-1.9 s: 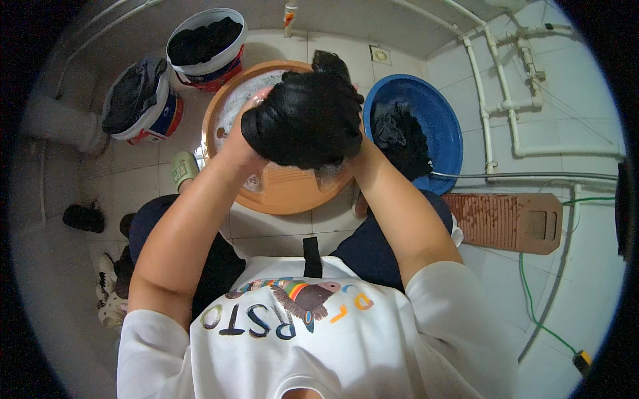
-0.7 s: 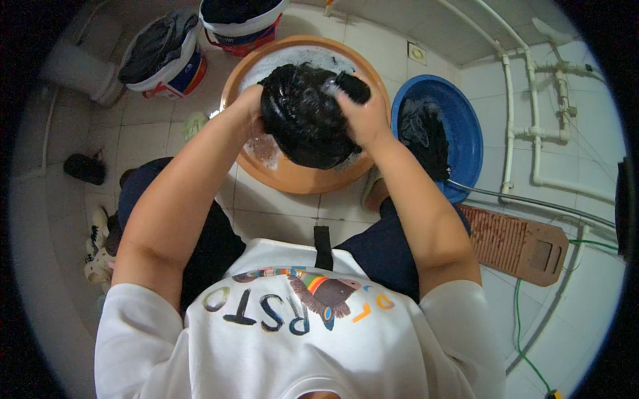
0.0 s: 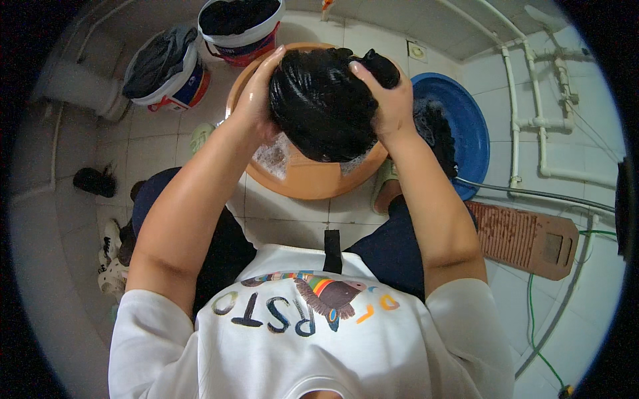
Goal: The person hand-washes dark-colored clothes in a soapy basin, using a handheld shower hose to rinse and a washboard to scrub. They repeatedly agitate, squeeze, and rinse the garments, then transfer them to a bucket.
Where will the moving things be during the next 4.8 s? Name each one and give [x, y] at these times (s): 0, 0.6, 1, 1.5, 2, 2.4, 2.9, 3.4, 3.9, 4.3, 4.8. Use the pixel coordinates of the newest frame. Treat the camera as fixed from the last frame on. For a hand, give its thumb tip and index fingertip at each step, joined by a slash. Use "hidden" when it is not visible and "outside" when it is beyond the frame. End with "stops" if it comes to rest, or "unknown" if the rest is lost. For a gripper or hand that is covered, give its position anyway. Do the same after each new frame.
black garment with white drawstring: [324, 105] [294, 149] [334, 113] [444, 140] [432, 132] stops
black garment with thin straps: hidden [333, 92] [333, 92] [333, 92] [311, 74] [325, 101] [286, 63] [278, 57] [312, 81] [310, 94] [365, 24]
left hand: [280, 48]/[310, 62] [297, 89]/[311, 100] [288, 76]/[297, 96] [269, 60]/[279, 70] [272, 69]/[279, 78] [268, 68]/[280, 78] [261, 55]/[275, 64] [265, 58]/[276, 67] [269, 67]/[281, 78] [272, 62]/[286, 73] [267, 55]/[280, 65]
right hand: [349, 67]/[354, 63] [298, 154]/[311, 127] [383, 83]/[371, 87] [467, 126]/[463, 126] [339, 99]/[352, 95] [344, 143]/[356, 138] [409, 20]/[409, 20] [383, 36]/[394, 27] [352, 142]/[343, 132] [354, 132]/[352, 128] outside

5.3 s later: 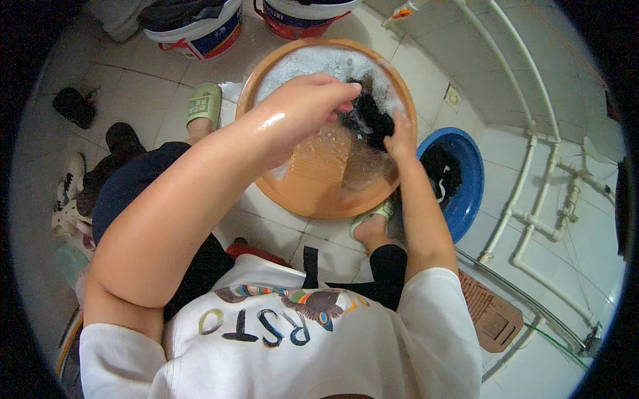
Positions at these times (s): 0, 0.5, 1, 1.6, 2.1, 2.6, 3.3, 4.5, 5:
black garment with thin straps: [367, 118] [363, 125] [442, 144] [437, 154] [407, 190] [384, 123] [394, 124] [331, 135] [484, 149]
left hand: [355, 87]/[355, 100] [360, 94]/[358, 107] [358, 138]/[357, 99] [369, 118]/[370, 114] [408, 241]/[438, 207] [391, 76]/[387, 81] [415, 141]/[400, 118] [366, 121]/[372, 133] [388, 118]/[371, 108]
right hand: [388, 138]/[395, 111] [352, 176]/[351, 169] [489, 165]/[496, 141] [516, 193]/[517, 177] [418, 158]/[385, 141] [431, 133]/[407, 104] [457, 128]/[411, 100] [374, 151]/[383, 152] [504, 194]/[495, 180]

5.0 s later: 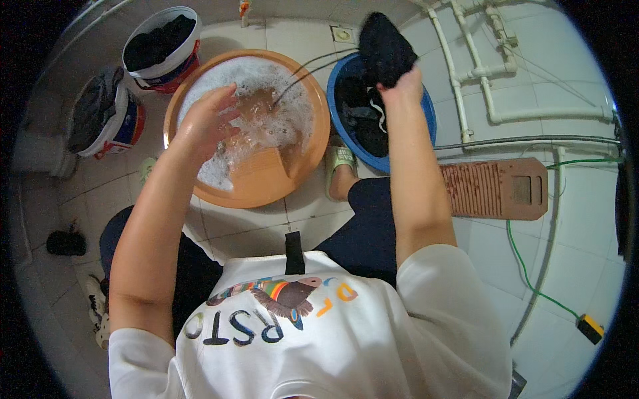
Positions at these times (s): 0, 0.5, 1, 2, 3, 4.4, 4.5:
black garment with thin straps: [385, 50] [377, 95] stops
grey garment: [94, 108] [94, 108] [88, 106] [221, 98] [233, 118] [243, 121] [235, 116]
left hand: [229, 83]/[233, 88] [228, 85]/[232, 88] [108, 104]/[92, 104] [230, 145]/[235, 122] [215, 137]/[212, 135] [218, 104]/[226, 109] [213, 96]/[230, 99]
right hand: [412, 63]/[398, 60] [353, 74]/[353, 77] [245, 144]/[245, 138] [250, 94]/[250, 93] [262, 103]/[265, 100] [263, 101]/[265, 90] [247, 104]/[247, 88]

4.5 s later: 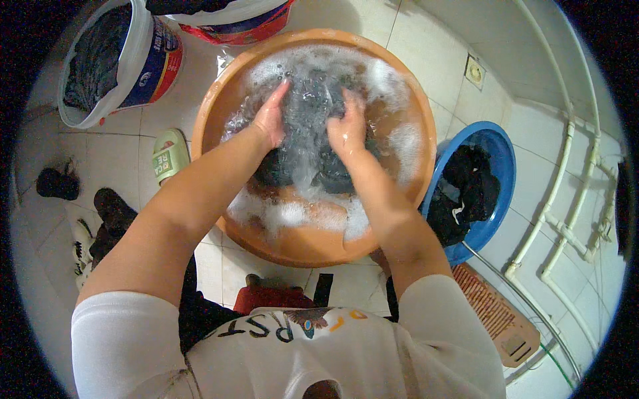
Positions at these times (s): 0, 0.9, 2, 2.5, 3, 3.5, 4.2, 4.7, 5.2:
grey garment: [310, 130] [324, 125] [309, 124] [293, 113] [304, 123] [328, 125] [325, 123] [331, 142] [314, 136]
left hand: [289, 83]/[312, 95] [296, 131]/[270, 115] [287, 131]/[277, 97] [266, 65]/[314, 86] [297, 96]/[323, 115] [288, 166]/[316, 141] [293, 142]/[271, 97] [280, 150]/[293, 101] [279, 86]/[302, 101]
right hand: [333, 116]/[342, 91] [366, 90]/[391, 76] [346, 140]/[363, 118] [309, 137]/[308, 120] [277, 150]/[289, 141] [344, 151]/[339, 120] [361, 164]/[371, 166] [326, 117]/[327, 83] [325, 140]/[314, 120]

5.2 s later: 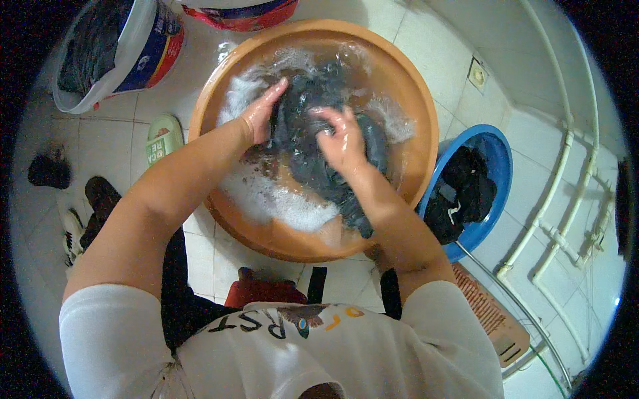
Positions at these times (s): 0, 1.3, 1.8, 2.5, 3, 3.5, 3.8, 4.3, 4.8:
grey garment: [318, 130] [327, 117] [337, 139] [326, 117] [345, 135] [393, 198] [450, 310] [457, 267] [426, 283]
left hand: [284, 76]/[306, 93] [266, 121]/[269, 109] [306, 141]/[330, 112] [275, 116]/[280, 105] [275, 139]/[284, 128] [449, 328]/[486, 282] outside [213, 267]/[350, 216] [300, 245]/[416, 206]
right hand: [327, 133]/[317, 113] [356, 118]/[372, 90] [356, 148]/[335, 118] [346, 134]/[358, 107] [360, 194]/[358, 184] [388, 199]/[415, 165] [357, 212]/[408, 183] [526, 266]/[522, 212] [425, 319]/[445, 270]

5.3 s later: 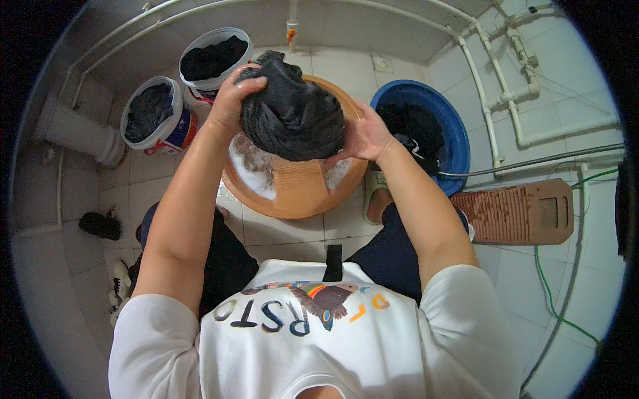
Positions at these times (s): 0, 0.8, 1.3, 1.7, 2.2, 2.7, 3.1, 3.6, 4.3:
grey garment: [292, 112] [274, 151] [288, 162] [291, 167] [308, 126] [309, 126] [306, 104] [295, 110] [283, 97]
left hand: [263, 79]/[268, 71] [289, 113]/[296, 120] [298, 144]/[294, 148] [288, 148]/[288, 150] [282, 101]/[297, 105] [295, 97]/[307, 98] [272, 84]/[291, 85] [156, 199]/[138, 174] [156, 325]/[156, 325]
right hand: [359, 98]/[322, 117] [277, 156]/[278, 149] [273, 216]/[270, 206] [276, 218]/[277, 208] [470, 122]/[463, 118] [472, 226]/[468, 219] [347, 103]/[309, 132] [292, 130]/[291, 106] [296, 68]/[285, 75]

